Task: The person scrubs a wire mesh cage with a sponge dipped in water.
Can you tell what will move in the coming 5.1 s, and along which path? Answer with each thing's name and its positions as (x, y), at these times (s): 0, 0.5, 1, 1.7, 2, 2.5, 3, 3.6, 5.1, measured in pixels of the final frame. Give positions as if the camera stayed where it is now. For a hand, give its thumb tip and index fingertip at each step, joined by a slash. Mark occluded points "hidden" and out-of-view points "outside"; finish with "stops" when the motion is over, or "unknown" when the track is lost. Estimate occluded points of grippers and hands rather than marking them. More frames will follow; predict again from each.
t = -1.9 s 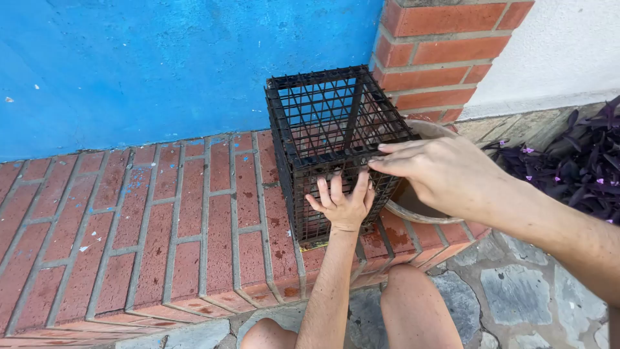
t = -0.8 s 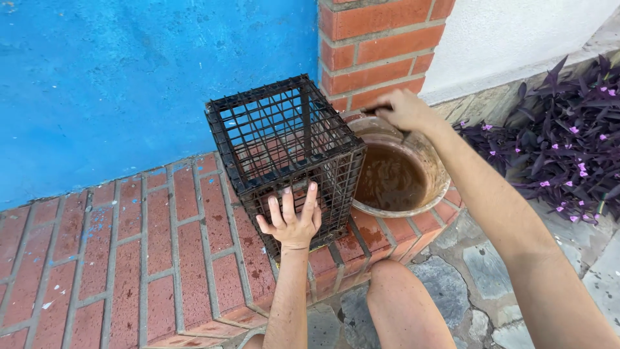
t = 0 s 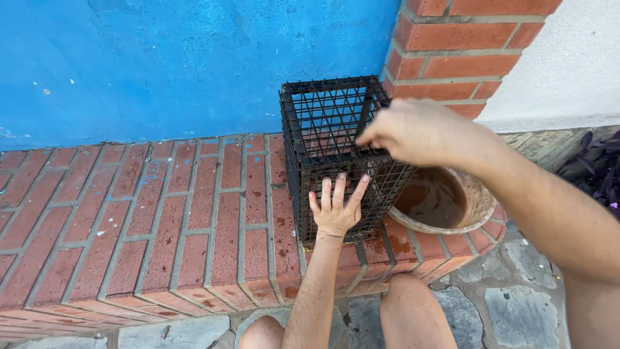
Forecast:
small black scrubbing sponge: hidden hidden hidden hidden hidden (323, 159) (302, 141) (257, 96) hidden
right hand: (379, 140)/(362, 143) (372, 164)/(355, 154) (334, 118)/(326, 112) (348, 164)/(323, 152) (313, 78)/(298, 74) (338, 150)/(322, 160) (323, 135)/(304, 144) (262, 96)/(255, 103) (364, 166)/(336, 177)

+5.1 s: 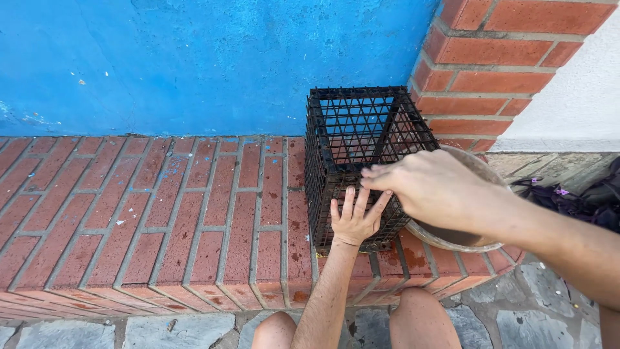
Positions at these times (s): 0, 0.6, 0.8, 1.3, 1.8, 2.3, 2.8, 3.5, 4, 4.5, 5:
right hand: (397, 178)/(366, 187) (458, 183)/(415, 172) (464, 132)/(419, 122) (452, 169)/(420, 168) (417, 104)/(398, 105) (435, 92)/(415, 95) (467, 158)/(430, 152) (451, 142)/(428, 145) (394, 94)/(384, 90) (482, 181)/(445, 157) (453, 200)/(448, 190)

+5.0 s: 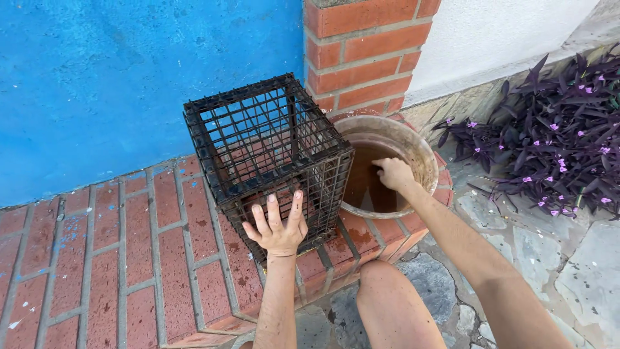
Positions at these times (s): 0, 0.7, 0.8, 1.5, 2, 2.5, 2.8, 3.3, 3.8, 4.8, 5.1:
small black scrubbing sponge: (378, 171) (363, 123) (341, 113) hidden hidden hidden (342, 159) (327, 196) (314, 225) (378, 163) (366, 175)
left hand: (300, 210)/(302, 192) (300, 209)/(303, 191) (299, 210)/(301, 192) (273, 324)/(273, 305) (275, 321)/(276, 306) (276, 321)/(278, 305) (276, 321)/(277, 305) (197, 260)/(208, 234) (267, 132)/(257, 124) (270, 137)/(263, 127) (264, 137)/(261, 125)
right hand: (377, 171)/(371, 162) (356, 124)/(339, 114) (333, 110)/(309, 102) (320, 131)/(295, 126) (286, 168)/(262, 171) (341, 173)/(292, 182) (338, 184)/(315, 169) (338, 203)/(318, 198) (320, 239)/(308, 237) (386, 148)/(382, 146) (369, 177)/(364, 171)

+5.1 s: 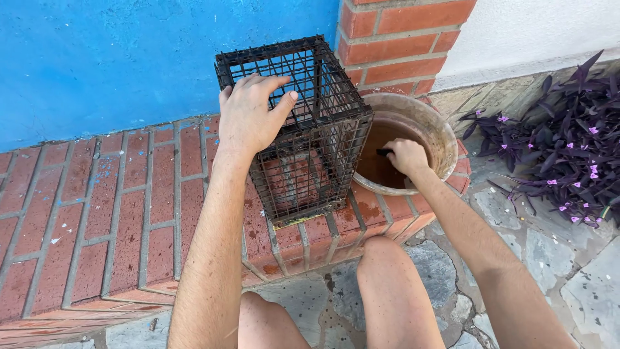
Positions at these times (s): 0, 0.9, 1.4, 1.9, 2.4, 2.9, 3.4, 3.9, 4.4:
small black scrubbing sponge: (385, 152) (368, 150) (350, 188) (395, 163) (386, 171) (329, 215) (314, 231) (310, 240) (306, 250)
left hand: (292, 90)/(291, 80) (290, 93)/(288, 80) (289, 94)/(288, 81) (293, 91)/(285, 81) (292, 156)/(291, 127) (300, 146)/(287, 122) (292, 149)/(286, 123) (292, 148)/(287, 122) (252, 199)/(247, 180)
right hand: (387, 154)/(384, 149) (389, 132)/(371, 116) (348, 173)/(352, 161) (389, 166)/(384, 140) (383, 177)/(378, 170) (326, 219)/(328, 211) (304, 234)/(302, 229) (282, 247)/(280, 241) (296, 253)/(289, 251)

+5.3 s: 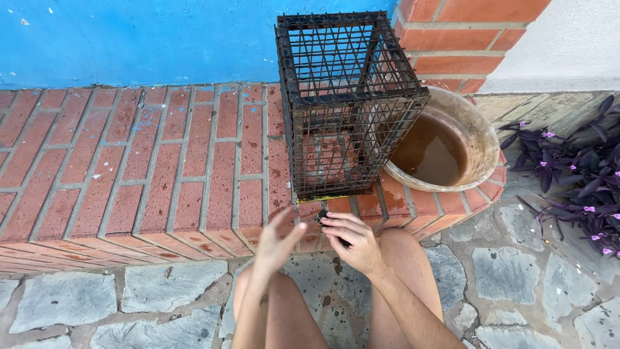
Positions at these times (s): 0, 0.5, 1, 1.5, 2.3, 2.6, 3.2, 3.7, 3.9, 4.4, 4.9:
small black scrubbing sponge: (331, 225) (351, 211) (338, 218) (463, 161) (447, 140) (353, 212) (342, 221) (362, 223) (354, 221) (352, 227) (352, 215)
left hand: (308, 223)/(296, 207) (249, 222)/(221, 200) (315, 216)/(317, 216) (146, 288)/(114, 279) (269, 205)/(322, 196) (283, 195)/(329, 189) (285, 209)/(308, 185) (248, 245)/(307, 192) (254, 277)/(326, 212) (268, 275)/(343, 212) (295, 209)/(300, 190)
right hand: (326, 229)/(321, 231) (350, 218)/(346, 222) (340, 226)/(337, 231) (459, 160)/(461, 150) (443, 149)/(433, 130) (356, 206)/(338, 192) (337, 217)/(322, 198) (353, 225)/(346, 210) (351, 228)/(345, 213) (342, 228)/(339, 214) (350, 227)/(352, 204)

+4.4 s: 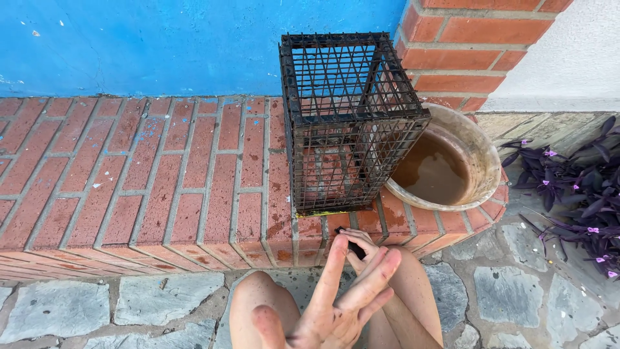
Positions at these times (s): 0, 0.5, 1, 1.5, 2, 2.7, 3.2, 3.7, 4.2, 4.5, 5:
small black scrubbing sponge: (354, 247) (354, 234) (418, 179) (361, 211) (407, 156) (426, 138) (402, 193) hidden hidden hidden (367, 186)
left hand: (265, 309)/(345, 240) (295, 230)/(301, 209) (324, 101)/(312, 76) (366, 79)/(352, 68) (366, 77)/(351, 66) (366, 78)/(350, 69) (365, 80)/(350, 70) (367, 82)/(351, 70) (328, 72)/(289, 8) (236, 161)/(310, 106) (339, 57)/(333, 46)
right hand: (343, 248)/(341, 233) (351, 246)/(353, 223) (410, 171)/(418, 150) (357, 218)/(352, 205) (390, 152)/(400, 139) (410, 145)/(421, 123) (398, 202)/(401, 184) (376, 202)/(375, 191) (371, 214)/(371, 203) (371, 215)/(370, 204) (358, 181)/(363, 165)

